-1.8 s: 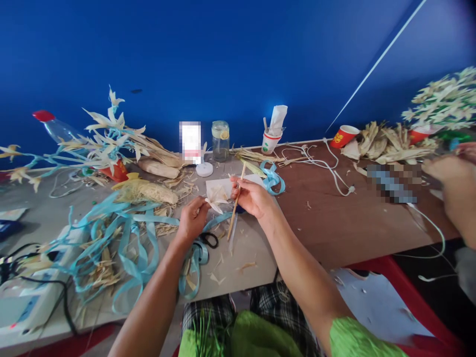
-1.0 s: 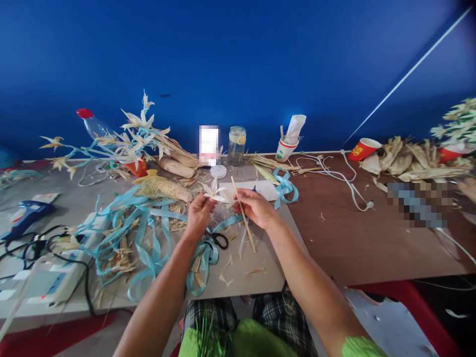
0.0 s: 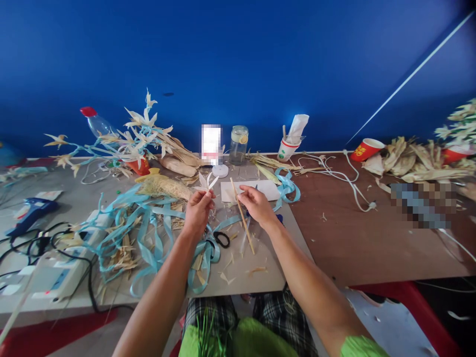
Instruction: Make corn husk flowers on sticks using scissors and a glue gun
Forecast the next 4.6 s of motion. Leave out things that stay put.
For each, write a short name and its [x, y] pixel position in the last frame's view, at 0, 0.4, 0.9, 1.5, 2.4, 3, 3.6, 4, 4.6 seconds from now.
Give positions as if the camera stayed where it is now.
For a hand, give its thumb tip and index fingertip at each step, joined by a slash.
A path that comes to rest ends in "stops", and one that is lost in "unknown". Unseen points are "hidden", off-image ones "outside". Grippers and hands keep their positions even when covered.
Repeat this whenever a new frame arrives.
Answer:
white corn husk flower: [208, 184] [204, 181] [198, 178] [196, 177] [181, 174] [185, 175] [184, 176] [172, 174] [184, 177]
thin wooden stick: [242, 216] [239, 223] [221, 224] [221, 224] [221, 224] [221, 224] [221, 224] [221, 224] hidden
light blue ribbon strip: [202, 261] [202, 261] [202, 261] [202, 261] [205, 241] [208, 227] [262, 170] [211, 185] [212, 208]
left hand: [212, 193]/[209, 195] [211, 192]/[207, 193] [204, 190]/[200, 190] [204, 189]/[200, 190] [190, 188]/[186, 188] [191, 188]/[189, 188] [193, 188]/[189, 189] [181, 186]/[179, 188] [189, 188]/[189, 193]
right hand: [238, 195]/[237, 189] [234, 200]/[233, 202] [242, 194]/[244, 198] [220, 218]/[221, 220] unknown

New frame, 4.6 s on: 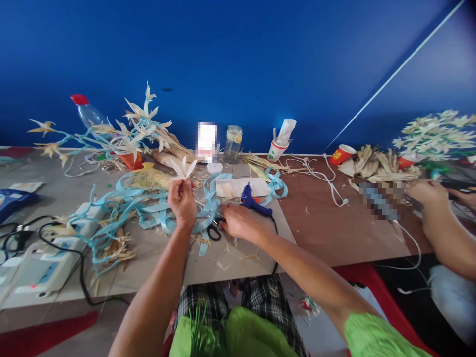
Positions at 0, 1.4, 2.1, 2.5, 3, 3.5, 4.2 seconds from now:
white corn husk flower: [184, 170] [193, 173] [199, 172] [206, 175] [213, 176] [211, 177] [217, 180]
light blue ribbon strip: [208, 201] [206, 198] [217, 175] [221, 177] [225, 179] [225, 179] [229, 178]
black-handled scissors: [215, 228] [217, 194] [222, 199] stops
left hand: [189, 179]/[188, 185] [196, 183]/[197, 188] [203, 182]/[203, 185] [211, 186]/[207, 186] [216, 187]/[213, 187] [214, 188]/[209, 190] [218, 190]/[213, 194]
right hand: [222, 222]/[221, 211] [214, 217]/[209, 216] [231, 178]/[233, 180] [233, 177]/[233, 180] [230, 181]/[228, 188] [233, 182]/[231, 188] [234, 183]/[230, 187]

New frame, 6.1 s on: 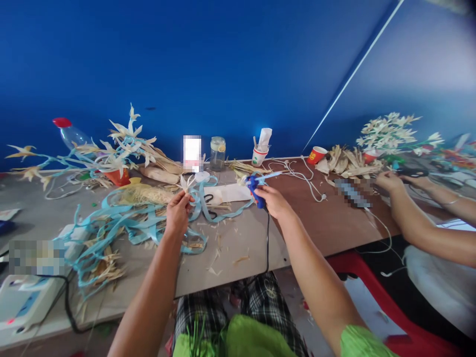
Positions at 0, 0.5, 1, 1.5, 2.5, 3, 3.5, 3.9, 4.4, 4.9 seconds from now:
blue hot glue gun: [255, 188] [229, 195] [220, 200] [220, 200] [221, 201] stops
right hand: [254, 192]/[251, 191] [219, 205]/[218, 201] [214, 208]/[214, 209] [213, 209]/[214, 210] [213, 209]/[212, 210] [213, 209]/[212, 210] [214, 209]/[213, 210] stops

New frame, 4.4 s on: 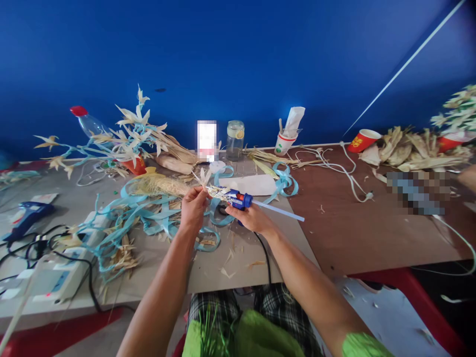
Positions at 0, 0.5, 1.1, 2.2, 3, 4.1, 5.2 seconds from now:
white corn husk flower: [203, 179] [204, 180] [232, 189] [233, 191] [219, 184] [227, 188] [230, 186]
blue hot glue gun: [237, 199] [240, 197] [251, 188] [260, 184] [263, 182] [255, 188] [253, 188]
left hand: [209, 189]/[207, 193] [212, 190]/[206, 192] [235, 203]/[215, 182] [235, 203]/[220, 184] [223, 193]/[223, 193] [231, 198]/[221, 184] [231, 197]/[223, 195]
right hand: [227, 207]/[227, 207] [230, 205]/[230, 206] [234, 195]/[237, 195] [242, 189]/[245, 187] [249, 191]/[250, 188] [238, 194]/[238, 190] [236, 195]/[236, 192]

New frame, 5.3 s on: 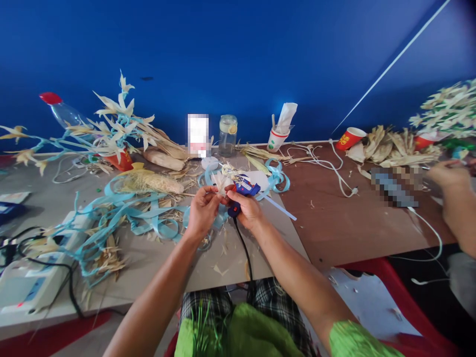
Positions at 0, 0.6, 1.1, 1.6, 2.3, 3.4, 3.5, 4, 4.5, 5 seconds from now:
left hand: [224, 194]/[217, 192] [222, 193]/[218, 189] [218, 190]/[220, 191] [225, 195]/[227, 200] [225, 197]/[223, 197] [218, 191]/[216, 196] [219, 191]/[217, 196] [222, 196]/[222, 194] [227, 198]/[222, 197] [227, 197]/[221, 198]
right hand: [228, 192]/[228, 189] [229, 193]/[225, 191] [230, 191]/[230, 186] [231, 190]/[234, 187] [231, 190]/[233, 190] [229, 192]/[234, 194] [229, 192]/[233, 194] [232, 190]/[237, 194] [231, 191]/[235, 195] [230, 191]/[234, 191]

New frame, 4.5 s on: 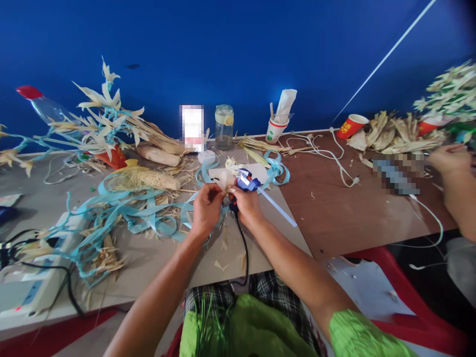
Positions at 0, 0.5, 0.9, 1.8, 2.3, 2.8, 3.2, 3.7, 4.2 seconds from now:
white corn husk flower: [226, 181] [225, 181] [225, 182] [225, 182] [227, 181] [224, 180] [223, 183] [228, 186] [207, 174]
left hand: [224, 193]/[220, 192] [225, 192]/[218, 193] [223, 191]/[216, 192] [224, 193]/[226, 198] [226, 195]/[224, 193] [219, 189]/[219, 189] [221, 189]/[219, 190] [224, 193]/[220, 193] [210, 185]/[206, 188]
right hand: [229, 186]/[233, 189] [228, 185]/[232, 186] [229, 185]/[233, 185] [228, 185]/[233, 185] [231, 183]/[236, 182] [240, 176]/[237, 178] [237, 178]/[232, 176] [238, 179]/[231, 177] [231, 183]/[226, 181]

